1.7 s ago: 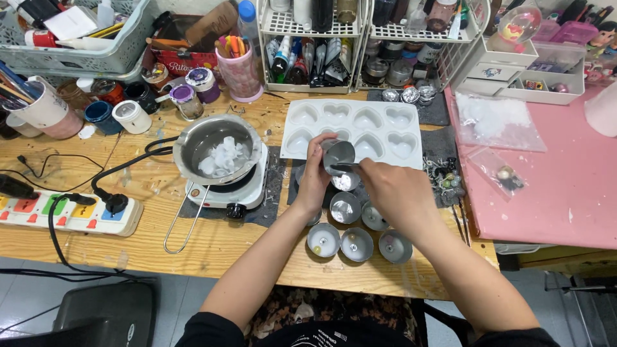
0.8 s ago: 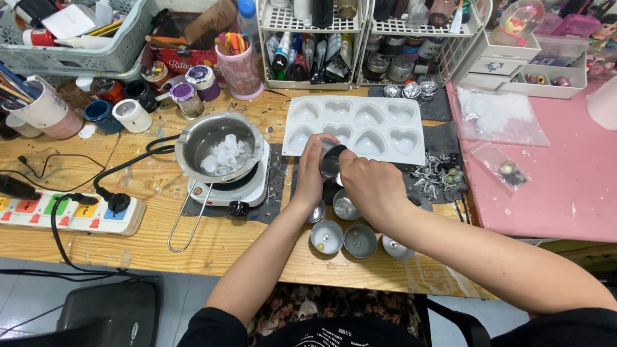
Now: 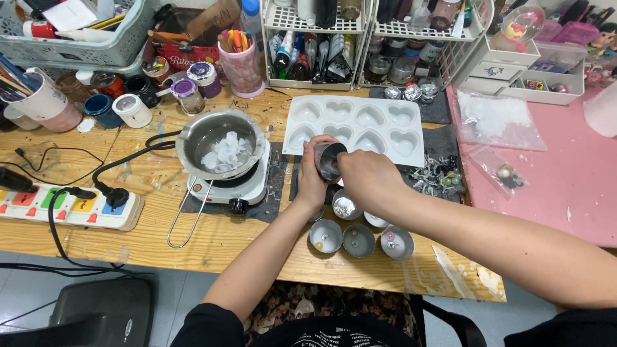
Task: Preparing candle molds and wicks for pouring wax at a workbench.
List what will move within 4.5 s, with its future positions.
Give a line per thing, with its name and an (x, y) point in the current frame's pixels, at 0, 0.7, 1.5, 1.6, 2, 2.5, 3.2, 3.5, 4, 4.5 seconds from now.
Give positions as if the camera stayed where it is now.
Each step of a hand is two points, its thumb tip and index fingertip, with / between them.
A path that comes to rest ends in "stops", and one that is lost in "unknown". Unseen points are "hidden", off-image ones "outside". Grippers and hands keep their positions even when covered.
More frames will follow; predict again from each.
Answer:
metal spoon: (335, 163) (330, 168) (333, 171) (333, 173) (338, 174) (267, 119) (310, 125) (326, 146) (318, 153) (320, 154)
left hand: (304, 143)/(333, 141) (321, 145)/(341, 155) (319, 146)/(342, 155) (322, 146)/(341, 156) (319, 143)/(338, 156) (313, 143)/(332, 155) (302, 135)/(329, 137) (300, 141)/(326, 133) (296, 145)/(326, 137) (300, 139)/(331, 144)
right hand: (354, 178)/(354, 175) (354, 185)/(354, 177) (354, 185)/(352, 184) (355, 187)/(354, 187) (339, 174)/(354, 176) (269, 121)/(288, 133) (320, 131)/(332, 126) (349, 163)/(352, 160) (341, 169)/(343, 167) (340, 174)/(345, 169)

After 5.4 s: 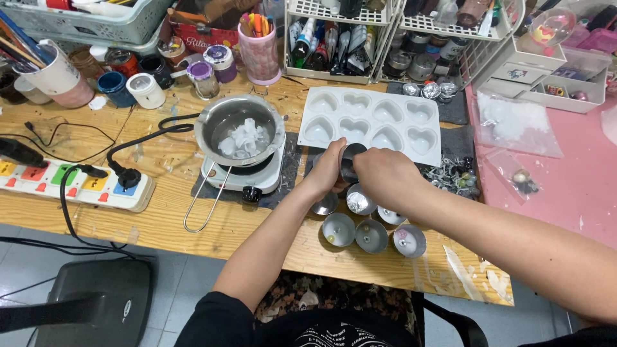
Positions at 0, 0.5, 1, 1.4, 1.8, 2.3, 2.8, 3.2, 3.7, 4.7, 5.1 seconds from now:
small metal candle tin: (351, 162) (353, 163) (347, 152) (345, 153) (344, 155) (342, 156) (331, 148) (333, 150) (338, 157) (342, 152) (345, 154)
metal spoon: (350, 161) (360, 164) (326, 122) (257, 108) (260, 102) (258, 97) (344, 142) (339, 148) (347, 156) (349, 157) (353, 159)
left hand: (341, 138)/(344, 167) (338, 140)/(360, 153) (326, 136)/(343, 156) (323, 138)/(340, 153) (328, 138)/(339, 158) (320, 133)/(340, 153) (303, 131)/(337, 132) (307, 136)/(337, 134) (308, 139)/(343, 139) (322, 132)/(333, 164) (326, 132)/(339, 163)
right hand: (371, 176)/(372, 178) (357, 165)/(374, 184) (328, 126)/(345, 151) (258, 134)/(283, 110) (241, 123)/(291, 113) (249, 114)/(291, 104) (365, 145)/(376, 144) (370, 161)/(370, 157) (361, 161)/(371, 167) (386, 159)/(378, 143) (392, 164)/(383, 145)

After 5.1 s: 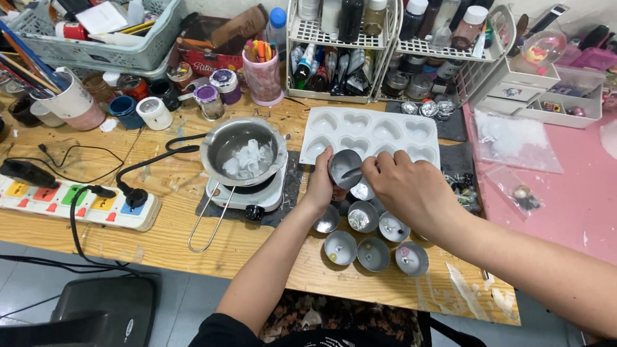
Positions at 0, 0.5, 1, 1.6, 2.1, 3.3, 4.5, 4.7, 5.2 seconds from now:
small metal candle tin: (345, 169) (346, 170) (350, 181) (352, 180) (349, 180) (338, 169) (347, 169) (348, 173) (346, 169)
metal spoon: (352, 173) (353, 176) (352, 179) (355, 179) (350, 178) (259, 126) (346, 167) stops
left hand: (327, 148)/(340, 178) (326, 147)/(343, 171) (338, 156)/(356, 173) (340, 157)/(354, 179) (334, 158)/(349, 173) (312, 146)/(334, 169) (327, 149)/(354, 173) (332, 150)/(350, 173) (331, 150)/(335, 184)
right hand: (390, 179)/(381, 161) (391, 182)/(383, 168) (376, 181)/(377, 175) (373, 189)/(372, 190) (366, 196)/(366, 197) (251, 143)/(282, 128) (381, 169)/(372, 156) (381, 172)/(377, 165) (379, 173)/(375, 162)

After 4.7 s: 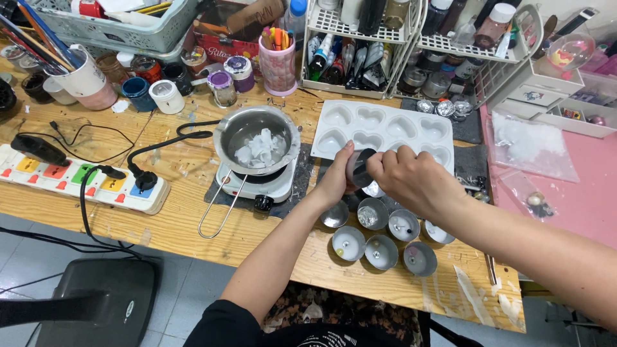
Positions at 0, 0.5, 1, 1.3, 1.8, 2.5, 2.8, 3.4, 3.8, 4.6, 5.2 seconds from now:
small metal candle tin: (361, 168) (359, 163) (366, 177) (367, 179) (370, 174) (352, 160) (349, 166) (352, 163) stops
metal spoon: (362, 167) (361, 164) (372, 173) (373, 178) (376, 177) (310, 116) (278, 118) (368, 146) (365, 157) (372, 167) (363, 163)
left hand: (346, 143)/(362, 168) (345, 143)/(347, 178) (356, 152)/(363, 175) (356, 153)/(361, 180) (356, 152)/(359, 173) (327, 140)/(350, 164) (328, 143)/(351, 163) (327, 148)/(359, 143) (333, 153)/(362, 149) (327, 142)/(357, 145) (335, 153)/(361, 142)
right hand: (397, 169)/(393, 161) (394, 170)/(391, 158) (392, 178)/(393, 173) (391, 179)/(388, 171) (375, 180)/(382, 183) (307, 120)/(331, 141) (269, 143)/(308, 126) (386, 153)/(393, 148) (397, 171)/(393, 161) (412, 182)/(404, 169) (391, 184)/(391, 177)

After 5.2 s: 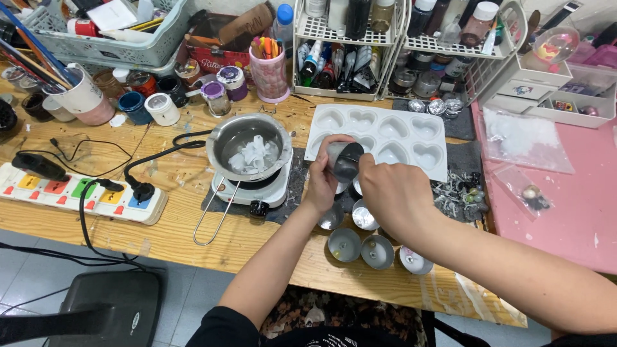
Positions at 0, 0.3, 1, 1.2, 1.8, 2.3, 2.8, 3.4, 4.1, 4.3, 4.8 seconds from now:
small metal candle tin: (344, 160) (344, 158) (348, 168) (350, 171) (353, 172) (358, 171) (354, 172) (353, 170) (349, 163) (350, 165) (345, 166)
metal spoon: (350, 161) (350, 160) (349, 168) (349, 170) (360, 176) (360, 171) (358, 168) (277, 118) (360, 137) (366, 160) (350, 156)
left hand: (322, 153)/(347, 141) (321, 147)/(348, 141) (329, 148)/(356, 154) (335, 147)/(362, 161) (335, 155)/(362, 159) (339, 151)/(363, 164) (336, 151)/(355, 162) (329, 146)/(344, 169) (326, 149)/(350, 151) (327, 149)/(356, 147) (328, 151)/(355, 148)
right hand: (378, 180)/(378, 173) (370, 178)/(374, 172) (372, 186)/(371, 183) (371, 186)/(373, 187) (356, 181)/(370, 192) (362, 181)/(373, 183) (358, 181)/(371, 186) (269, 132)/(294, 127) (376, 144)/(381, 140) (387, 166)/(395, 165) (380, 166)/(380, 160)

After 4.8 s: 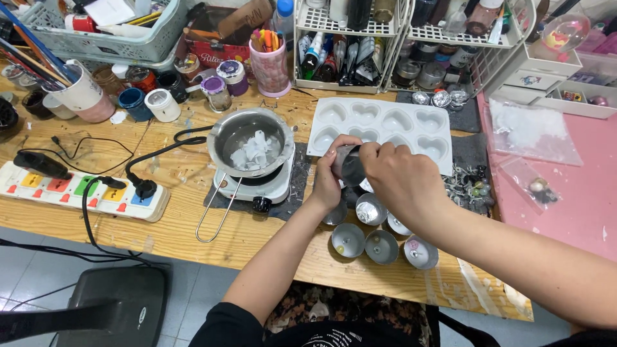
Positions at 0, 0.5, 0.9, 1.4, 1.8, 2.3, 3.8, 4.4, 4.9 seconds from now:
small metal candle tin: (348, 165) (345, 167) (340, 160) (344, 155) (345, 162) (343, 153) (362, 183) (367, 176) (352, 163)
metal spoon: (353, 154) (351, 154) (352, 151) (362, 145) (352, 160) (349, 152) (358, 183) (376, 179) (317, 122)
left hand: (331, 149)/(358, 146) (329, 146)/(352, 155) (320, 138)/(347, 148) (320, 141)/(344, 138) (322, 155)/(349, 143) (317, 142)/(346, 131) (355, 158)/(362, 178) (356, 155)/(370, 163) (327, 145)/(347, 151)
right hand: (384, 164)/(383, 159) (378, 161)/(374, 155) (378, 162)/(378, 159) (389, 160)/(395, 157) (379, 175)/(383, 175) (374, 167)/(376, 170) (379, 199)/(377, 198) (367, 183)/(379, 201) (314, 126)/(332, 148)

